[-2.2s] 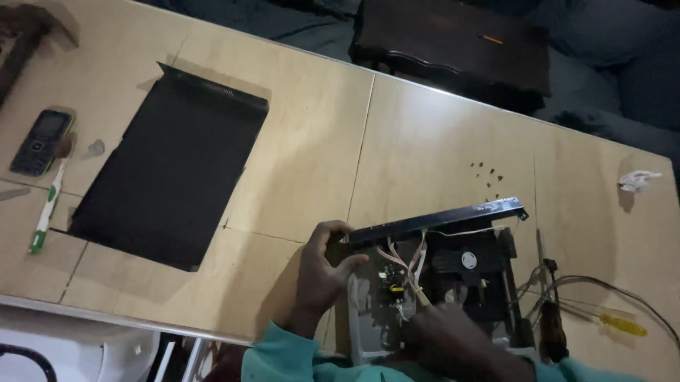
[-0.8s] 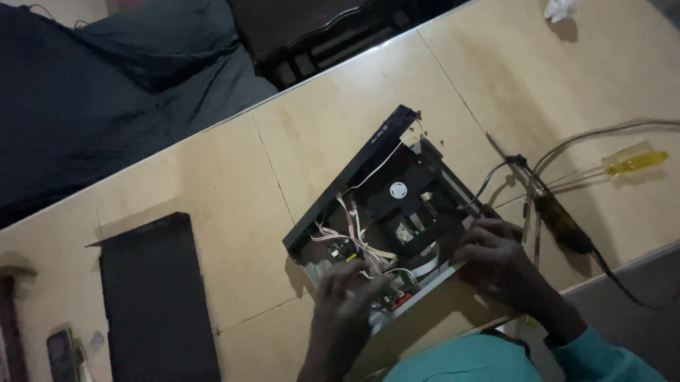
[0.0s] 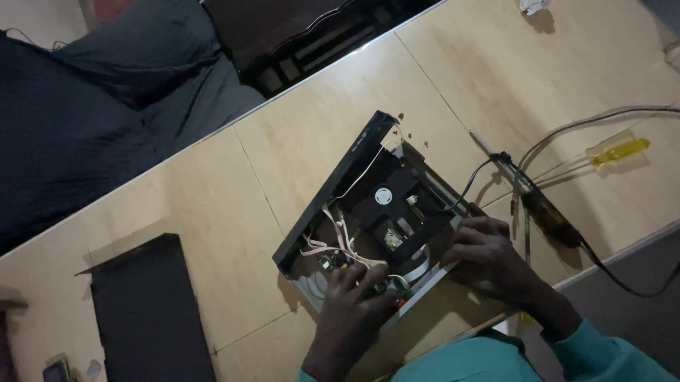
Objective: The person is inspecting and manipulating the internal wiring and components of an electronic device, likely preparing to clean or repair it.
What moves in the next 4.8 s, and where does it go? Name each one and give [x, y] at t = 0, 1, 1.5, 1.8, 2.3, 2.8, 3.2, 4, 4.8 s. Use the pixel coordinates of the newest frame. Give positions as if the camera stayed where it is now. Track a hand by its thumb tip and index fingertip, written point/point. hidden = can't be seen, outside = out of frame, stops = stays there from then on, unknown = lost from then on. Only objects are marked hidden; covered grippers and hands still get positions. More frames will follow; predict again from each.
opened DVD player: [374, 225] [374, 221] [373, 220] [373, 220] [373, 220] [374, 220] [373, 221] [372, 229] [357, 229]
left hand: [388, 305]/[395, 295] [389, 312]/[397, 296] [389, 303]/[400, 292] [397, 300]/[399, 292] [402, 301]/[393, 289] [402, 297]/[392, 289] [400, 298]/[391, 289] [406, 304]/[401, 295] [347, 314]/[354, 302]
right hand: [449, 279]/[447, 267] [446, 279]/[446, 268] [446, 283]/[444, 269] [448, 282]/[442, 268] [445, 281]/[444, 267] [445, 281]/[444, 268] [446, 283]/[443, 269] [448, 281]/[445, 270] [437, 273]/[431, 265]

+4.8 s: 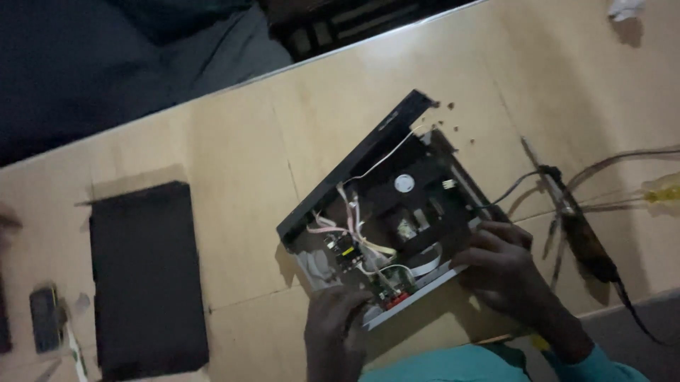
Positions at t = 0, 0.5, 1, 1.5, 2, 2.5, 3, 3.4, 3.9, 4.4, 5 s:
left hand: [362, 305]/[372, 294] [390, 287]/[384, 293] [386, 290]/[381, 297] [381, 284]/[380, 294] [373, 280]/[381, 300] [386, 286]/[383, 298] [385, 289]/[383, 302] [383, 295]/[383, 301] [395, 297]/[387, 288] [390, 311]/[386, 299] [393, 317]/[377, 291]
right hand: [460, 279]/[456, 270] [462, 278]/[460, 265] [461, 277]/[458, 265] [460, 278]/[457, 265] [466, 281]/[459, 265] [465, 284]/[461, 267] [463, 286]/[457, 268] [441, 296]/[427, 280] [394, 290]/[388, 280] [399, 291]/[375, 275] [398, 296]/[378, 297]

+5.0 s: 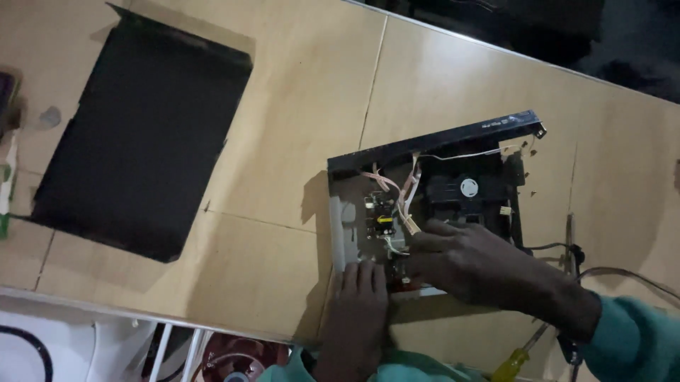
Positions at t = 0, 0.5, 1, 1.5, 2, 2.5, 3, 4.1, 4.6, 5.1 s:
left hand: [381, 302]/[380, 271] [373, 303]/[388, 271] [381, 299]/[386, 273] [383, 297]/[387, 281] [383, 302]/[386, 281] [379, 301]/[385, 259] [379, 305]/[384, 260] [371, 319]/[389, 273] [389, 292]/[387, 271] [387, 274]/[391, 247]
right hand: [422, 284]/[403, 276] [425, 285]/[394, 273] [418, 287]/[405, 282] [413, 284]/[388, 272] [414, 278]/[396, 283] [416, 284]/[400, 268] [405, 272]/[403, 273] [512, 275]/[518, 275] [464, 306]/[467, 303] [469, 297]/[470, 296]

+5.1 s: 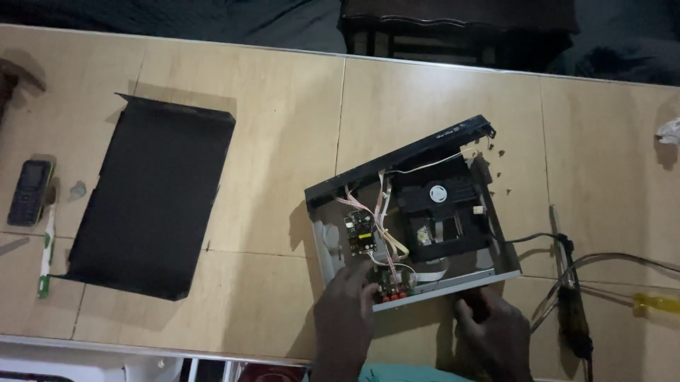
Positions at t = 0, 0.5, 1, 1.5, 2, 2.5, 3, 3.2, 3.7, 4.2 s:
black power cord with white connector: [478, 210] [478, 210] [478, 210] [478, 210] [474, 207] [488, 215] [452, 237] [433, 238] [408, 224] [380, 225]
left hand: [372, 288]/[372, 262] [369, 270]/[372, 263] [370, 269]/[370, 272] [367, 267]/[369, 272] [367, 266]/[366, 272] [360, 277]/[365, 265] [365, 276]/[370, 265] [368, 276]/[375, 264] [367, 280]/[373, 272] [369, 283]/[374, 267]
right hand: [460, 301]/[463, 301] [458, 303]/[464, 302] [456, 303]/[462, 305] [455, 300]/[459, 304] [503, 234]/[508, 227] [489, 230]/[493, 216] [462, 249]/[450, 240] [434, 251]/[427, 246] [406, 232]/[398, 245] [373, 239]/[369, 234]

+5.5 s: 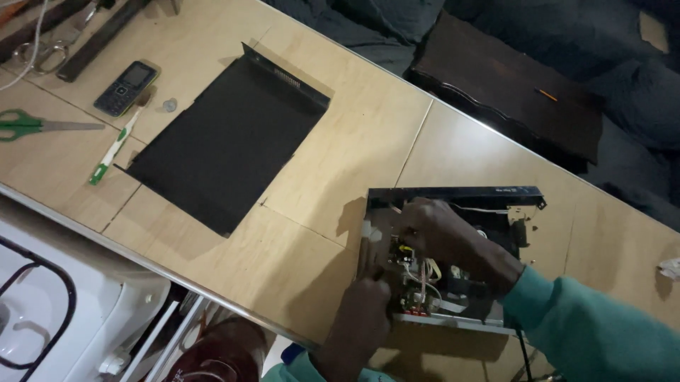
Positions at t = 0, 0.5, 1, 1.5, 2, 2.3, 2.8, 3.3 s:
left hand: [374, 311]/[381, 308] [378, 313]/[383, 302] [378, 313]/[383, 306] [379, 310]/[380, 312] [378, 310]/[383, 305] [382, 317]/[381, 317] [394, 299]/[403, 278] [382, 307]/[386, 305]
right hand: [397, 238]/[393, 238] [399, 233]/[394, 229] [398, 237]/[392, 235] [401, 239]/[394, 233] [405, 234]/[405, 235] [412, 237]/[395, 223] [402, 234]/[395, 227] [401, 234]/[391, 229]

